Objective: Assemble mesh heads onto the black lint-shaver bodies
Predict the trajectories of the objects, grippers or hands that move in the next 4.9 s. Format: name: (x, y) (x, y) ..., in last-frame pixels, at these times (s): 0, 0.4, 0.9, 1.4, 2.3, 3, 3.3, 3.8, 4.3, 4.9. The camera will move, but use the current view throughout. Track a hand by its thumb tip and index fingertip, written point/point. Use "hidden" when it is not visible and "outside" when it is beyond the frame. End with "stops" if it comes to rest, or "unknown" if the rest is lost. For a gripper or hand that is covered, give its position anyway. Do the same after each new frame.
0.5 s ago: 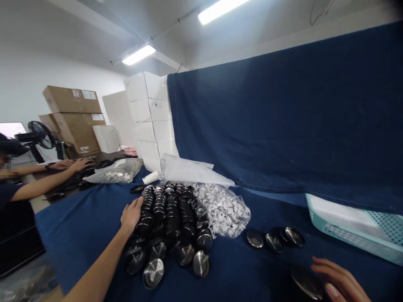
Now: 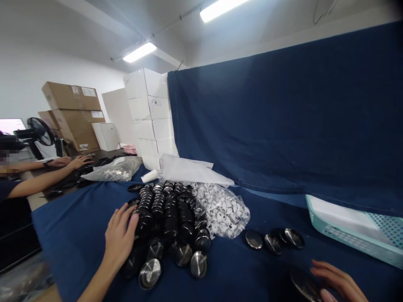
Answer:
black lint-shaver body: (302, 296) (302, 296) (302, 296) (302, 296) outside outside outside (294, 288) outside (288, 285)
round metal mesh head with black rim: (306, 284) (306, 284) (306, 284) (306, 284) (304, 280) outside (295, 294) (269, 279) (260, 299) (264, 281)
left hand: (134, 214)/(136, 206) (162, 259)/(162, 229) (162, 239)/(163, 218) (129, 221)/(124, 218) outside/(305, 266) outside/(322, 287) outside/(301, 275) (272, 250)/(279, 280) (279, 289)/outside (284, 269)/(281, 293)

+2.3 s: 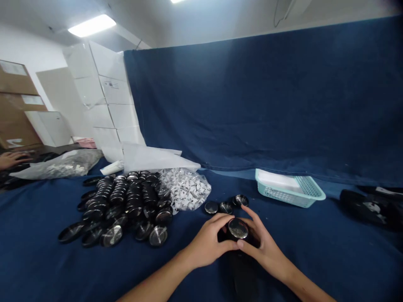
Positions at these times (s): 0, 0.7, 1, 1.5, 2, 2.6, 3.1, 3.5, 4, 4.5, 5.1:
black lint-shaver body: (241, 250) (248, 264) (246, 265) (232, 237) (231, 253) (230, 237) (235, 230) (234, 232) (240, 232) (245, 232) (274, 261)
round metal mesh head with black rim: (238, 228) (234, 244) (230, 239) (213, 234) (206, 252) (211, 237) (217, 224) (212, 226) (210, 219) (201, 224) (201, 224)
left hand: (241, 249)/(239, 218) (242, 265)/(240, 224) (235, 248)/(231, 223) (216, 211)/(220, 233) (221, 240)/(217, 261) (221, 222)/(221, 241) (219, 220)/(224, 213) (222, 241)/(228, 220) (209, 204)/(215, 220) (199, 199)/(196, 200) (197, 185)/(192, 184)
right hand: (241, 241)/(242, 208) (247, 229)/(231, 223) (243, 224)/(230, 223) (235, 254)/(226, 231) (229, 278)/(212, 278) (245, 250)/(221, 248) (247, 246)/(227, 236) (244, 247)/(227, 237) (247, 246)/(232, 237) (247, 245)/(251, 219) (276, 282)/(267, 239)

